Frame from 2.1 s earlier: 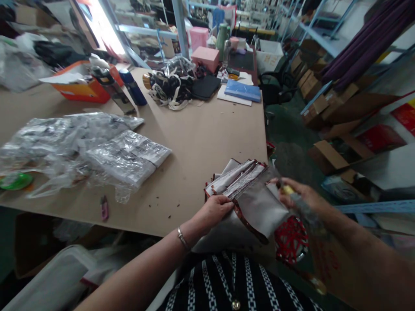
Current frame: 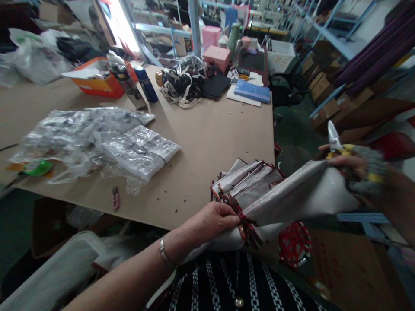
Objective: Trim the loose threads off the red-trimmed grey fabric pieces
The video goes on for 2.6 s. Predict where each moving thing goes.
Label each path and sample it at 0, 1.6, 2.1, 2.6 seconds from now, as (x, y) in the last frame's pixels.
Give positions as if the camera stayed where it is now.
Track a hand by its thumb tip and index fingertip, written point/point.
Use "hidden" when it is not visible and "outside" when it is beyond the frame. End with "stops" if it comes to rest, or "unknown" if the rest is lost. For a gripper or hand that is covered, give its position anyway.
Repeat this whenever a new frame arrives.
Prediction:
yellow-handled scissors: (342, 150) (270, 210) (284, 197) (296, 185)
red-trimmed grey fabric piece: (305, 194) (276, 187) (276, 187) hidden
red-trimmed grey fabric piece: (224, 242) (238, 228) (302, 211) (268, 200)
left hand: (241, 221)/(241, 229) (249, 210)/(247, 214) (217, 237)/(217, 243) (240, 207)/(239, 211)
right hand: (323, 157)/(316, 152) (252, 224)/(251, 196) unknown

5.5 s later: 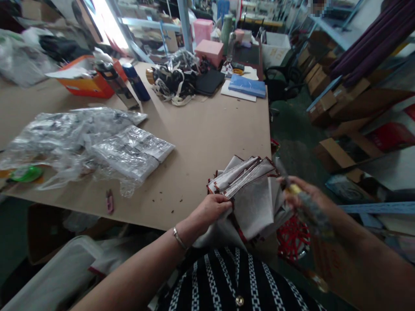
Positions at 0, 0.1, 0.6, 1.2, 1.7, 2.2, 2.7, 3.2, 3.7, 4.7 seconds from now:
yellow-handled scissors: (295, 190) (268, 223) (256, 228) (249, 221) (244, 199) (389, 159) (272, 210) (252, 223) (251, 221) (349, 143)
red-trimmed grey fabric piece: (254, 206) (254, 197) (254, 197) (254, 197) (254, 197) (254, 197) hidden hidden hidden hidden
red-trimmed grey fabric piece: (220, 233) (222, 231) (222, 229) (223, 229) (224, 230) (310, 229) (271, 192) (271, 192) (271, 192) hidden
red-trimmed grey fabric piece: hidden hidden hidden hidden hidden (209, 252) (219, 228) (219, 227) (219, 227) (283, 205)
left hand: (233, 205)/(232, 208) (233, 204)/(232, 206) (233, 204)/(232, 208) (235, 205)/(233, 209) (224, 229)/(221, 226) (218, 233)/(223, 237) (232, 203)/(232, 206) (233, 204)/(232, 208) (233, 206)/(232, 209) (234, 215)/(232, 222)
right hand: (286, 196)/(281, 183) (261, 230)/(252, 221) (249, 235)/(243, 231) (240, 228)/(236, 223) (235, 212)/(228, 193) (343, 171)/(337, 149) (264, 214)/(257, 207) (245, 229)/(238, 224) (244, 227)/(240, 219) (312, 151)/(321, 135)

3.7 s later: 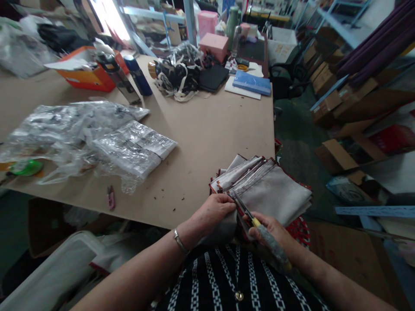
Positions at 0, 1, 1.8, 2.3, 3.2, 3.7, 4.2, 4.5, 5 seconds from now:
yellow-handled scissors: (256, 223) (364, 146) (264, 232) (260, 230) (257, 209) (262, 218) (267, 228) (271, 235) (259, 228)
red-trimmed grey fabric piece: (224, 229) (292, 208) (272, 195) (272, 195) (272, 195) (272, 195) hidden hidden hidden
red-trimmed grey fabric piece: hidden hidden (219, 235) (219, 235) (227, 234) (291, 212) (273, 202) (278, 196) (278, 196)
left hand: (238, 207)/(237, 210) (240, 216)/(237, 224) (235, 207)/(234, 212) (234, 207)/(234, 212) (240, 210)/(239, 216) (211, 242)/(213, 246) (244, 207)/(240, 211) (239, 203)/(238, 208) (241, 208)/(240, 213)
right hand: (249, 230)/(244, 220) (323, 153)/(333, 136) (258, 241)/(250, 236) (252, 238)/(245, 231) (243, 226)/(240, 204) unknown

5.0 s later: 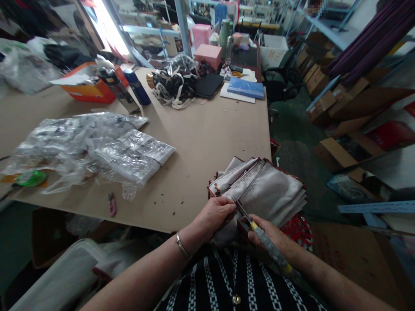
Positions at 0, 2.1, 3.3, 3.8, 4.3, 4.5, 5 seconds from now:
yellow-handled scissors: (254, 226) hidden (251, 221) (244, 196) (261, 194) (267, 193) (281, 192)
red-trimmed grey fabric piece: (226, 232) (257, 204) (254, 195) (254, 195) hidden hidden hidden
red-trimmed grey fabric piece: hidden (227, 220) (225, 217) (215, 227) (256, 215) (274, 205) (258, 197)
red-trimmed grey fabric piece: hidden hidden hidden hidden hidden (194, 255) (219, 226)
left hand: (237, 208)/(236, 213) (234, 200)/(233, 203) (236, 204)/(234, 207) (238, 200)/(235, 204) (196, 245)/(199, 250) (197, 246)/(200, 250) (235, 200)/(234, 204)

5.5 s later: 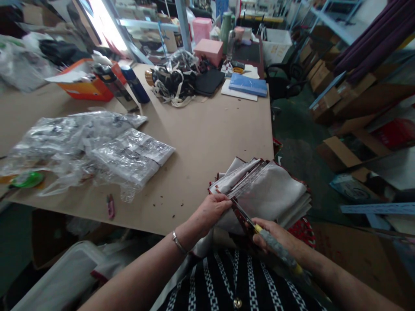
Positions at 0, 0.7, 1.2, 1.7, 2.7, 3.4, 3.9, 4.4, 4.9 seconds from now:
yellow-handled scissors: (258, 229) (261, 213) (317, 180) (335, 148) (260, 233) (258, 229) (289, 193) (366, 154) (270, 244)
red-trimmed grey fabric piece: (226, 226) (226, 227) (265, 225) (288, 199) (274, 197) (274, 197) (274, 197) (274, 197) hidden
red-trimmed grey fabric piece: hidden hidden hidden (219, 243) (226, 237) (219, 241) (247, 251) (306, 227) (287, 204)
red-trimmed grey fabric piece: hidden hidden hidden hidden hidden hidden hidden (223, 251) (225, 241)
left hand: (235, 203)/(234, 208) (236, 209)/(234, 215) (211, 251)/(210, 256) (240, 223)/(243, 228) (239, 211)/(238, 216) (232, 215)/(232, 222) (218, 245)/(220, 241) (239, 227)/(235, 235) (240, 211)/(238, 215)
right hand: (251, 237)/(245, 233) (248, 224)/(246, 207) (287, 198)/(282, 167) (319, 153)/(316, 147) (253, 246)/(245, 233) (253, 242)/(242, 227) (259, 211)/(254, 185) (340, 155)/(337, 146) (263, 258)/(254, 247)

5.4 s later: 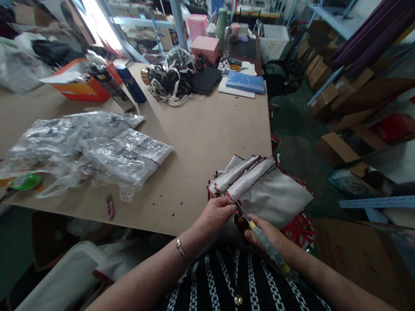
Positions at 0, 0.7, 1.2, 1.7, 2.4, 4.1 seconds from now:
yellow-handled scissors: (252, 225) (250, 199) (297, 175) (337, 155) (265, 233) hidden
red-trimmed grey fabric piece: (227, 233) (234, 226) (319, 233) (280, 206) (272, 195) (272, 195)
red-trimmed grey fabric piece: hidden hidden hidden (219, 236) (222, 234) (348, 258)
left hand: (239, 208)/(239, 212) (244, 201)/(243, 205) (212, 244)/(218, 247) (241, 205)/(239, 212) (240, 205)/(241, 210) (238, 234)/(237, 246)
right hand: (244, 233)/(237, 221) (238, 214)/(233, 184) unknown

